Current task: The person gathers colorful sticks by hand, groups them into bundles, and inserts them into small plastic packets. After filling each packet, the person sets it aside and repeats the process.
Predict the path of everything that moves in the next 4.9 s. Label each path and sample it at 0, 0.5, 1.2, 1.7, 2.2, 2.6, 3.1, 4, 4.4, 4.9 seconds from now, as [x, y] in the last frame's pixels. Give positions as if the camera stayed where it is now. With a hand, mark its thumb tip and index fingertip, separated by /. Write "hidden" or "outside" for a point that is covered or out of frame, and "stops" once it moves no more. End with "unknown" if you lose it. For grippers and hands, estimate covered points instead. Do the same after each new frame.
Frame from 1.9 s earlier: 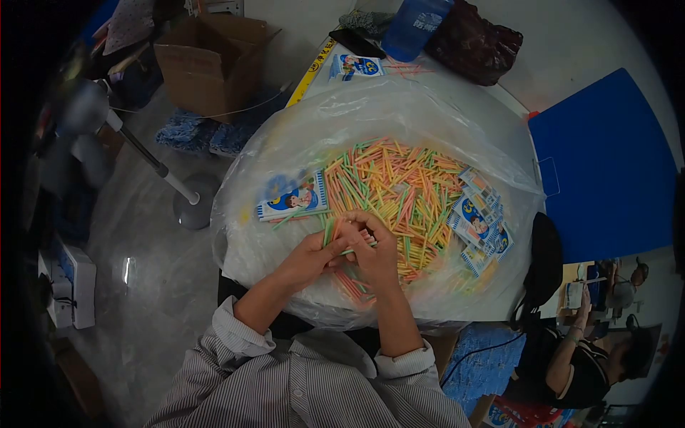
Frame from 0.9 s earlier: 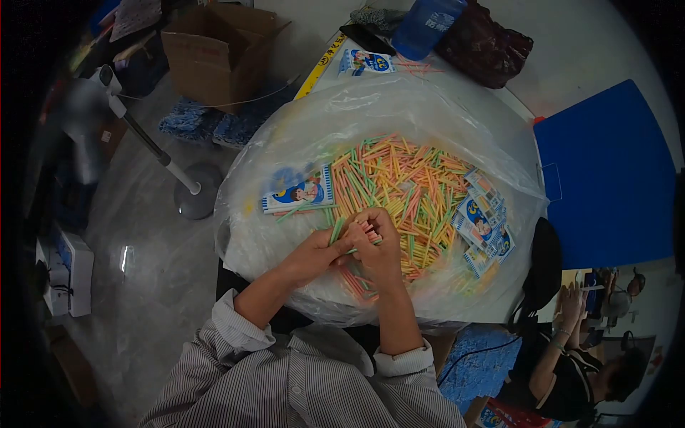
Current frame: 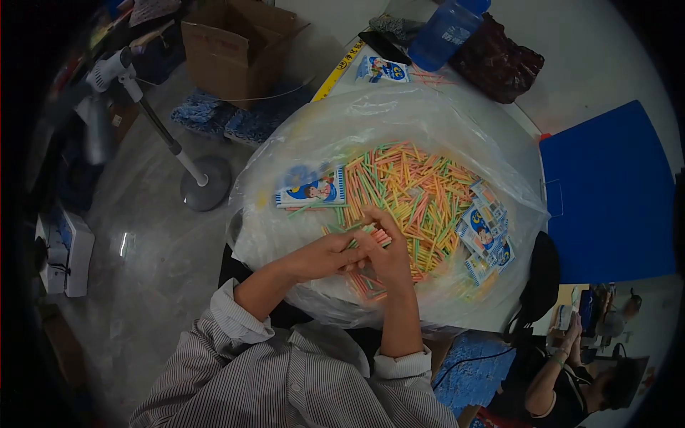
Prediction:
bundle of pink and green sticks: [374, 235] [413, 243] [406, 243] [393, 165] [344, 117] [385, 123] [428, 194] [421, 244] [393, 264] [417, 235]
blue and white plastic packet: [311, 188] [314, 189] [317, 194] [324, 197] [323, 183] [322, 182] [338, 176] [359, 224] [375, 225] [372, 213]
left hand: [369, 249]/[367, 261] [315, 224]/[314, 205] [305, 210]/[310, 203] [310, 211]/[311, 206] [300, 194]/[313, 185] [314, 194]/[322, 181] [321, 177]/[316, 167] [357, 213]/[354, 201] [367, 239]/[364, 206] [370, 225]/[377, 213]
right hand: [363, 230]/[359, 222] [407, 230]/[397, 239] [399, 234]/[390, 239] [374, 164]/[373, 162] [335, 118]/[342, 118] [369, 119]/[370, 126] [406, 186]/[407, 186] [395, 233]/[398, 226] [374, 250]/[386, 250] [403, 232]/[405, 230]

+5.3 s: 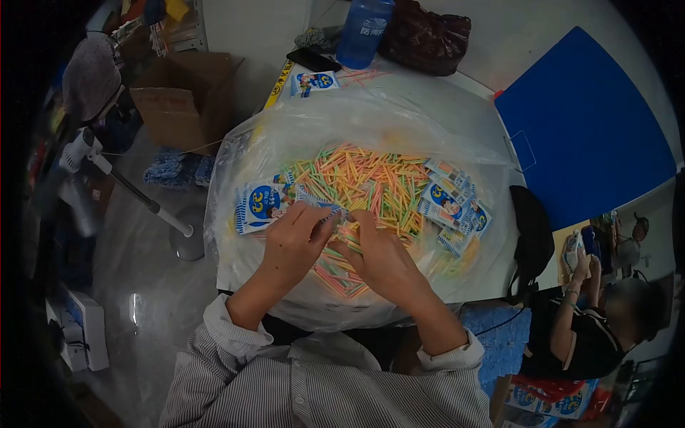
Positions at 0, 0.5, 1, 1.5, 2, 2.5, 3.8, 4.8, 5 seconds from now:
blue and white plastic packet: [324, 212] [341, 234] [337, 224] [350, 228] [341, 232] [339, 230] [352, 236] [351, 252] [359, 236]
left hand: [327, 221]/[324, 212] [344, 228]/[338, 227] [316, 212]/[311, 205] [346, 248]/[347, 232] [342, 242]/[346, 230] [335, 239]/[341, 224] [327, 243]/[336, 230] [327, 251]/[325, 214] [313, 246]/[310, 216]
right hand: [338, 246]/[356, 223] [349, 245]/[358, 212] [348, 230]/[351, 217] [369, 231]/[373, 213] [358, 220]/[359, 204] [371, 220]/[372, 211] [386, 233]/[384, 224] [367, 255]/[370, 241] [382, 240]/[385, 229]

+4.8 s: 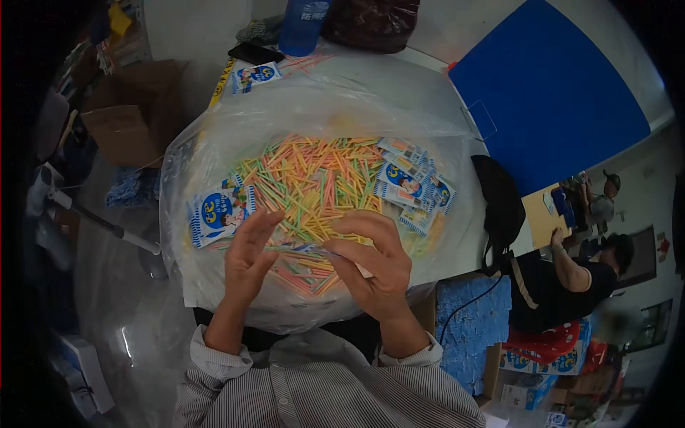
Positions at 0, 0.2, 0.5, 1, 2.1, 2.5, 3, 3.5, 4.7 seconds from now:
blue and white plastic packet: [305, 249] [310, 232] [404, 157] stops
bundle of yellow sticks: hidden hidden hidden hidden [296, 197] [285, 204] [277, 193] [271, 198] [243, 202]
left hand: [280, 253]/[272, 214] [265, 249]/[258, 218] [278, 260]/[276, 239] [283, 263]/[284, 252] [284, 217]/[289, 204] [283, 216]/[286, 226] [283, 205]/[289, 210] [280, 207]/[288, 215] [243, 189]/[255, 183]
right hand: [319, 252]/[319, 237] [335, 232]/[336, 220] [422, 159]/[431, 157] [332, 220]/[327, 207] [287, 206]/[288, 212] [298, 202]/[290, 209] [295, 189]/[291, 188] [284, 169]/[287, 149] [301, 200]/[304, 192]

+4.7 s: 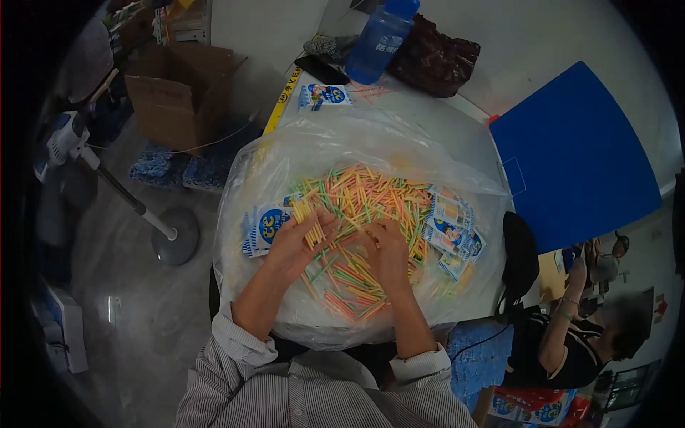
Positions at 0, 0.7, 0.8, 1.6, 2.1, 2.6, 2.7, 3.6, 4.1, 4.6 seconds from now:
bundle of yellow sticks: [308, 223] [302, 220] [303, 220] [298, 221] [342, 265] [338, 269] [335, 262] [319, 252] stops
left hand: [312, 211]/[322, 207] [300, 203]/[313, 196] [302, 206]/[315, 198] [312, 223]/[322, 220] [347, 279]/[354, 275] [342, 278]/[351, 280] [339, 272]/[348, 274] [324, 259]/[330, 265] stops
right hand: [364, 233]/[368, 226] [338, 237]/[339, 220] [327, 241]/[331, 221] [348, 234]/[328, 215] [343, 258]/[330, 250] [336, 263]/[328, 246] [354, 251]/[346, 235] [334, 249]/[338, 242] [333, 251]/[333, 246] [331, 254]/[333, 241]

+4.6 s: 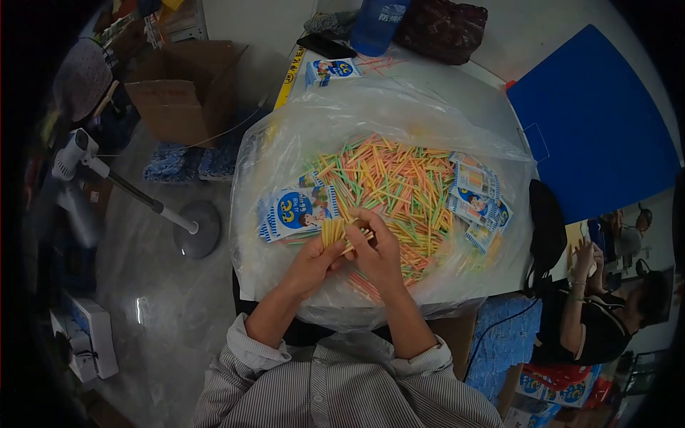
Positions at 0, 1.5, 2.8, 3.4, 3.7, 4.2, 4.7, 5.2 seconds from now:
bundle of yellow sticks: [339, 232] [343, 237] [348, 240] [351, 258] [393, 243] [391, 242] [401, 246] [366, 276]
blue and white plastic packet: [298, 212] [298, 212] [298, 212] [298, 212] [298, 212] [297, 208] [334, 246] [357, 225]
left hand: [341, 238]/[348, 242] [343, 243]/[352, 246] [343, 246]/[352, 254] [351, 270]/[359, 283] [339, 255]/[334, 239] [293, 227]/[296, 220] [328, 243]/[321, 239] [340, 263]/[329, 227]
right hand: [350, 231]/[352, 217] [347, 229]/[344, 220] [341, 233]/[340, 225] [348, 251]/[336, 259] [391, 231]/[370, 236] [376, 239]/[377, 245] [376, 244]/[376, 235] [352, 269]/[361, 262]

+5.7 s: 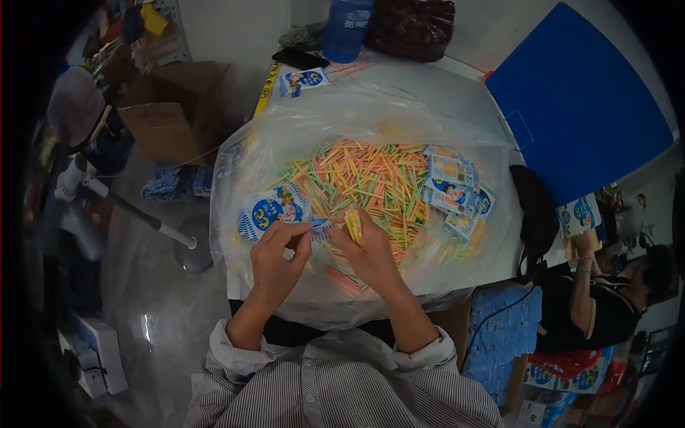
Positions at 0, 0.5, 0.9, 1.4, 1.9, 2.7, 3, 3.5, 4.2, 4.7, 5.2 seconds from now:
bundle of yellow sticks: [353, 226] [346, 222] [338, 238] [341, 240] hidden hidden hidden hidden hidden hidden hidden
blue and white plastic packet: [322, 230] [323, 225] [319, 221] [339, 237] [324, 223] [320, 258] [343, 248] [324, 244] [456, 167] stops
left hand: [306, 236]/[307, 227] [311, 235]/[313, 225] [305, 227]/[304, 220] [328, 243]/[328, 236] [300, 229]/[299, 226] [336, 262]/[334, 246] [333, 256]/[329, 246] [318, 247]/[324, 239] [309, 246]/[309, 241] [314, 255]/[314, 247] [338, 259]/[337, 253]
right hand: [339, 226]/[343, 221] [333, 226]/[348, 216] [328, 247]/[345, 230] [338, 252]/[351, 220] [326, 245]/[332, 216] [348, 255]/[346, 246] [364, 237]/[358, 226] [344, 248]/[341, 238] [487, 166]/[492, 167] [387, 187]/[397, 182] [382, 240]/[378, 202]

